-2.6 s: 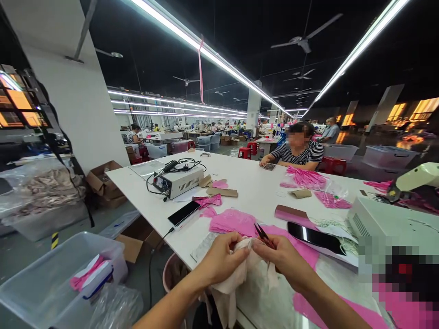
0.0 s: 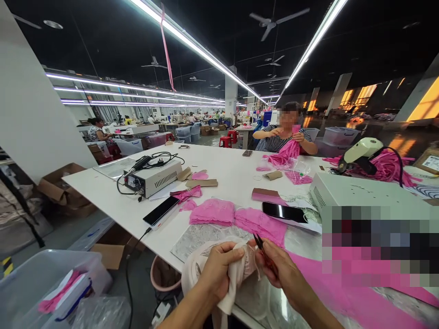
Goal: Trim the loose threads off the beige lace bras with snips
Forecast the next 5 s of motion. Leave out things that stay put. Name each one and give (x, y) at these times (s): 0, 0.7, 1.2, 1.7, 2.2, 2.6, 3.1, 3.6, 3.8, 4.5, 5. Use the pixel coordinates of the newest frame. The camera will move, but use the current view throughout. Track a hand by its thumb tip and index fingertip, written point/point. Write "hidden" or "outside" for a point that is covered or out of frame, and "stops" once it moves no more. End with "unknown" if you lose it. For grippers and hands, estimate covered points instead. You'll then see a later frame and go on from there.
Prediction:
beige lace bra: (233, 271) (238, 272) (239, 271) (240, 271) (240, 271) (240, 270) (241, 272) (242, 272) (242, 272) (243, 273) (242, 276)
red thread snips with black blades: (261, 246) (261, 261) (261, 260) (261, 261) (261, 260) (260, 260) (263, 260) (263, 260) (262, 260) (278, 257) (272, 263)
left hand: (247, 252)/(245, 251) (252, 256)/(256, 254) (253, 255)/(257, 254) (254, 256)/(258, 255) (254, 257)/(258, 256) (253, 258)/(256, 256) (255, 257)/(255, 253) (258, 259)/(258, 256) (257, 258)/(259, 256) (261, 255)/(259, 254) (257, 251)/(254, 252)
right hand: (258, 243)/(256, 259) (261, 253)/(269, 280) (261, 252)/(267, 280) (262, 252)/(270, 280) (262, 253)/(264, 277) (262, 259)/(266, 280) (266, 254)/(272, 280) (265, 255)/(275, 282) (265, 256)/(272, 280) (258, 257)/(260, 261) (254, 269)/(259, 283)

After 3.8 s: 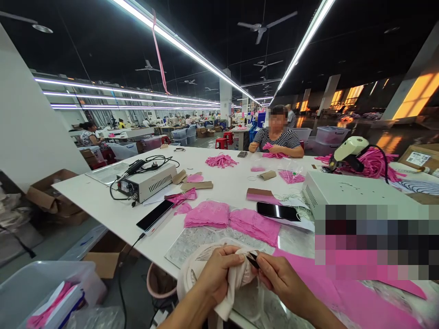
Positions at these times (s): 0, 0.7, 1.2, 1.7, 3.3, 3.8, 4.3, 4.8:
beige lace bra: (234, 274) (235, 275) (234, 278) (228, 275) (227, 270) (225, 278) (226, 280) (215, 254)
red thread snips with black blades: (254, 261) (269, 257) (264, 263) (247, 261) hidden (247, 261) (258, 259) (265, 264)
left hand: (248, 260)/(251, 257) (252, 256)/(251, 255) (249, 252)/(247, 254) (240, 251)/(242, 254) (236, 242)/(235, 247) (237, 245)/(236, 250) (240, 243)/(234, 255) (218, 227)/(217, 234)
right hand: (256, 257)/(264, 281) (250, 258)/(253, 262) (246, 271)/(251, 284) (249, 260)/(247, 277) (232, 309)/outside (236, 262)/(238, 265) (242, 256)/(241, 263) (242, 270)/(242, 267)

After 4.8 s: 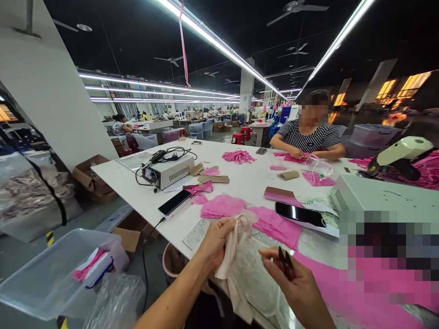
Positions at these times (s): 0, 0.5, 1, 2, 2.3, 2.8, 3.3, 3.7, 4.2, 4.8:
beige lace bra: (233, 245) (223, 270) outside outside outside outside outside outside outside outside
red thread snips with black blades: (286, 263) (259, 235) (215, 274) (223, 326) (225, 311) outside outside (220, 325) outside outside
left hand: (238, 219)/(236, 227) (242, 243)/(240, 247) outside outside outside outside outside outside outside outside
right hand: (261, 264)/(260, 262) (239, 240)/(248, 250) (197, 303)/(193, 274) outside (208, 322)/outside outside outside outside/(198, 312) outside outside

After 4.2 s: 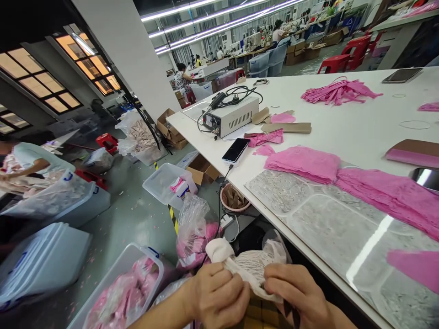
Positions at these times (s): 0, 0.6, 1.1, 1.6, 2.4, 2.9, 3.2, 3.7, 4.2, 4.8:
beige lace bra: (248, 267) (250, 273) (254, 274) (253, 272) (238, 273) (239, 273) (240, 275) (241, 267) (246, 273) (248, 277)
red thread snips with black blades: (290, 279) (292, 304) (297, 308) (295, 277) (292, 242) (265, 245) (271, 247) (271, 282) (261, 255) (260, 259)
left hand: (242, 303)/(257, 302) (243, 305)/(244, 312) (246, 308)/(257, 326) (252, 304)/(258, 303) (249, 245)/(248, 254) (250, 242)/(245, 250) (246, 246)/(247, 252) (247, 240)/(246, 244) (249, 246)/(250, 250) (252, 251)/(255, 255)
right hand: (269, 294)/(259, 296) (287, 318)/(265, 309) (291, 319)/(268, 311) (289, 318)/(272, 306) (266, 241)/(268, 226) (246, 249)/(248, 250) (250, 248)/(251, 252) (248, 269)/(260, 283) (261, 252)/(261, 275) (259, 257)/(259, 277)

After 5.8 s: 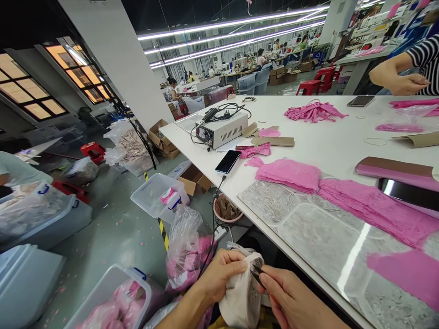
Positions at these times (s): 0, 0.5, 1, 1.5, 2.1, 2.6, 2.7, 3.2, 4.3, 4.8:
red thread snips with black blades: (258, 274) (257, 274) (255, 273) (259, 276) (259, 277) (261, 274) (261, 275) (260, 275) (263, 265) (260, 269)
left hand: (249, 266)/(251, 270) (248, 265)/(252, 271) (247, 266)/(251, 270) (247, 268)/(251, 271) (249, 269)/(252, 272) (249, 267)/(255, 271) (249, 267)/(254, 272) (252, 270)/(256, 273) (247, 258)/(250, 261) (249, 262)/(254, 268)
right hand: (257, 272)/(258, 295) (259, 273)/(258, 295) (254, 271)/(257, 294) (255, 271)/(260, 299) (255, 273)/(262, 299) (258, 272)/(262, 299) (259, 271)/(263, 297) (257, 272)/(262, 299) (255, 271)/(267, 296) (256, 271)/(262, 297)

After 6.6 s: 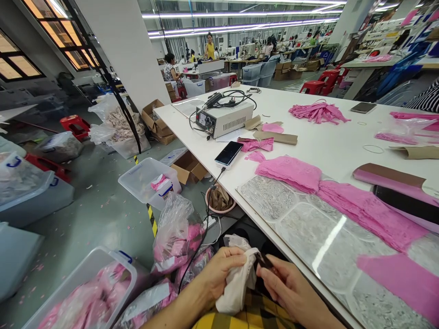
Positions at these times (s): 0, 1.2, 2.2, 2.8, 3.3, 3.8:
beige lace bra: (235, 280) (233, 282) (242, 281) (252, 263) (251, 269) (246, 276)
left hand: (249, 260)/(250, 264) (243, 255)/(245, 259) (250, 262)/(243, 256) (250, 266)/(259, 263) (249, 262)/(255, 277) (251, 264)/(252, 270)
right hand: (258, 266)/(261, 282) (248, 261)/(248, 260) (250, 260)/(253, 267) (255, 257)/(268, 273) stops

